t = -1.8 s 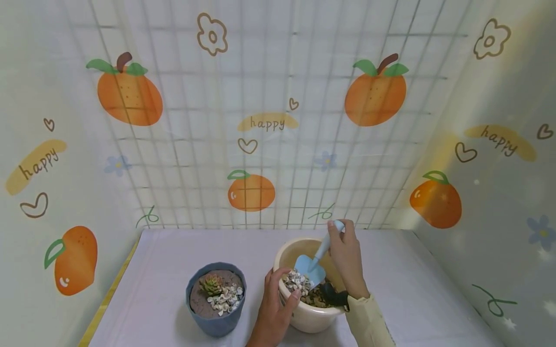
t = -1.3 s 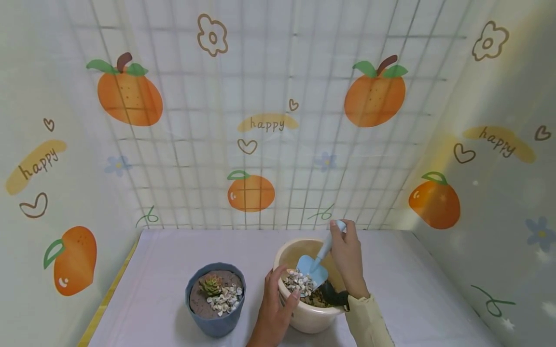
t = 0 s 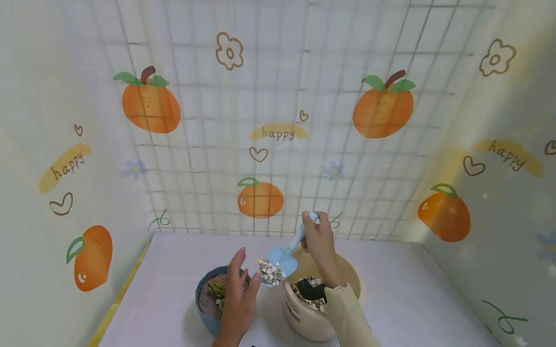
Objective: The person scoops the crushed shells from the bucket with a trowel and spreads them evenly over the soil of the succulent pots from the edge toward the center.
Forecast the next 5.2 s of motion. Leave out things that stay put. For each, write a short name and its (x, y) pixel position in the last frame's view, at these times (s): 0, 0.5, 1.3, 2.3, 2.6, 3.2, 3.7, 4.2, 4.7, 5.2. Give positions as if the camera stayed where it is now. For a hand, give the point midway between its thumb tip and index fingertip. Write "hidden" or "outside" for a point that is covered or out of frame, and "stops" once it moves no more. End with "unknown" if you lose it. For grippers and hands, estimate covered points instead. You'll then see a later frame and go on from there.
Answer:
light blue plastic trowel: (288, 253) (272, 249) (264, 255) (263, 258) (263, 258) (259, 257) (254, 255) (255, 252) (255, 249) (265, 244)
left hand: (269, 254) (234, 252) (227, 264) (225, 278) (226, 279) (227, 278) (229, 277) (230, 277) (230, 277) (231, 267)
right hand: (321, 212) (306, 212) (297, 221) (293, 226) (292, 226) (289, 226) (286, 226) (287, 225) (290, 223) (305, 218)

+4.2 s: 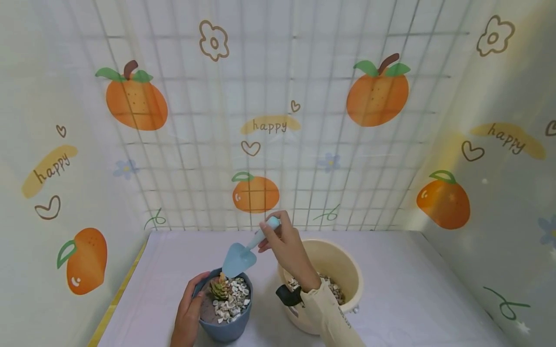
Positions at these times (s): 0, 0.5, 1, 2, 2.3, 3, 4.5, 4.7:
light blue plastic trowel: (248, 249) (249, 246) (259, 240) (316, 249) (315, 252) (314, 254) (309, 277) (311, 274)
left hand: (226, 274) (226, 274) (226, 265) (295, 262) (304, 266) (309, 268) stops
right hand: (281, 220) (284, 218) (299, 212) (343, 218) (340, 220) (333, 226) (327, 240) (332, 231)

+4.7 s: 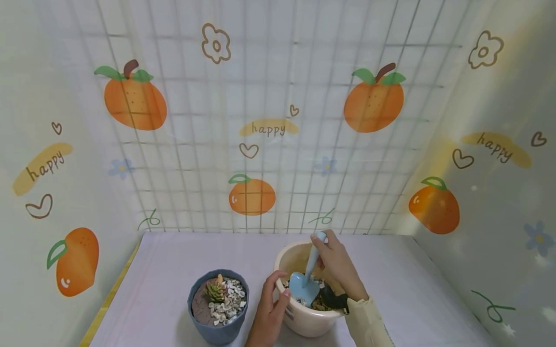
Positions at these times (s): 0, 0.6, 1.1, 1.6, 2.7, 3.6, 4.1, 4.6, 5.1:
light blue plastic trowel: (307, 277) (310, 273) (314, 268) (317, 263) (276, 256) (251, 262) (245, 270) (241, 272) (237, 271)
left hand: (306, 273) (305, 273) (306, 273) (304, 268) (256, 252) (219, 259) (220, 271) (219, 275) (218, 277)
right hand: (328, 234) (337, 228) (345, 226) (349, 223) (310, 216) (287, 222) (277, 228) (272, 232) (270, 233)

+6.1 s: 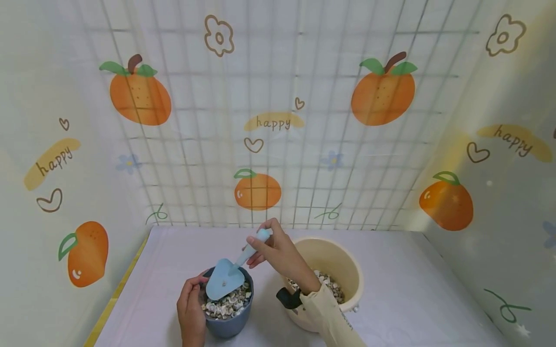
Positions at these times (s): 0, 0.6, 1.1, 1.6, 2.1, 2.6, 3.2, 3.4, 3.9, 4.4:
light blue plastic trowel: (235, 267) (234, 262) (250, 245) (291, 237) (315, 238) (320, 249) (305, 261) (306, 266) (308, 274) (309, 275)
left hand: (222, 276) (219, 276) (219, 260) (259, 252) (292, 254) (314, 263) (312, 267) stops
right hand: (271, 233) (272, 231) (293, 218) (332, 213) (354, 212) (347, 218) (325, 236) (324, 242) (325, 248) (327, 243)

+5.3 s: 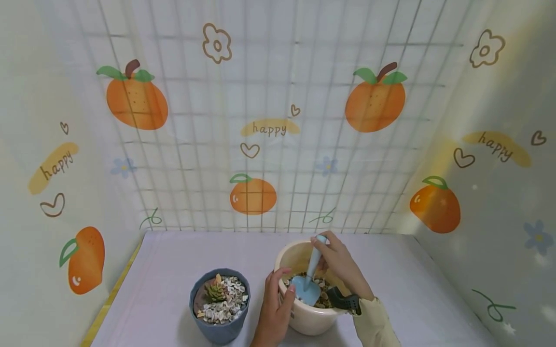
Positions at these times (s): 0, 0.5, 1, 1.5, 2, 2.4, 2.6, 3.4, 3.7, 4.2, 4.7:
light blue plastic trowel: (308, 277) (312, 274) (316, 269) (319, 266) (320, 266) (319, 263) (319, 258) (274, 251) (258, 249) (240, 255) (234, 265)
right hand: (328, 236) (335, 229) (344, 226) (346, 225) (345, 225) (348, 224) (348, 219) (309, 211) (295, 212) (278, 219) (267, 227)

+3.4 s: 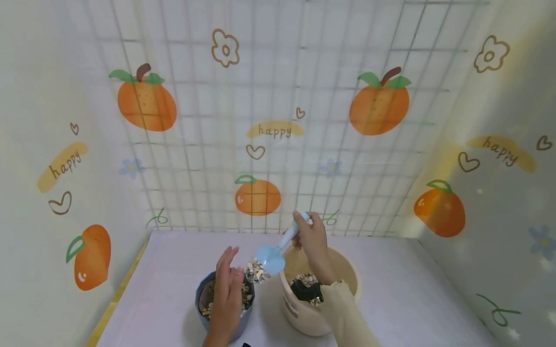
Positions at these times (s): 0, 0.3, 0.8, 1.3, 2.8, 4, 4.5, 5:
light blue plastic trowel: (278, 251) (262, 249) (244, 254) (238, 264) (238, 263) (239, 262) (244, 259) (243, 257)
left hand: (259, 251) (236, 252) (222, 258) (226, 266) (224, 271) stops
right hand: (313, 213) (299, 213) (282, 219) (271, 227) (272, 228) (275, 227) (278, 226) (282, 222)

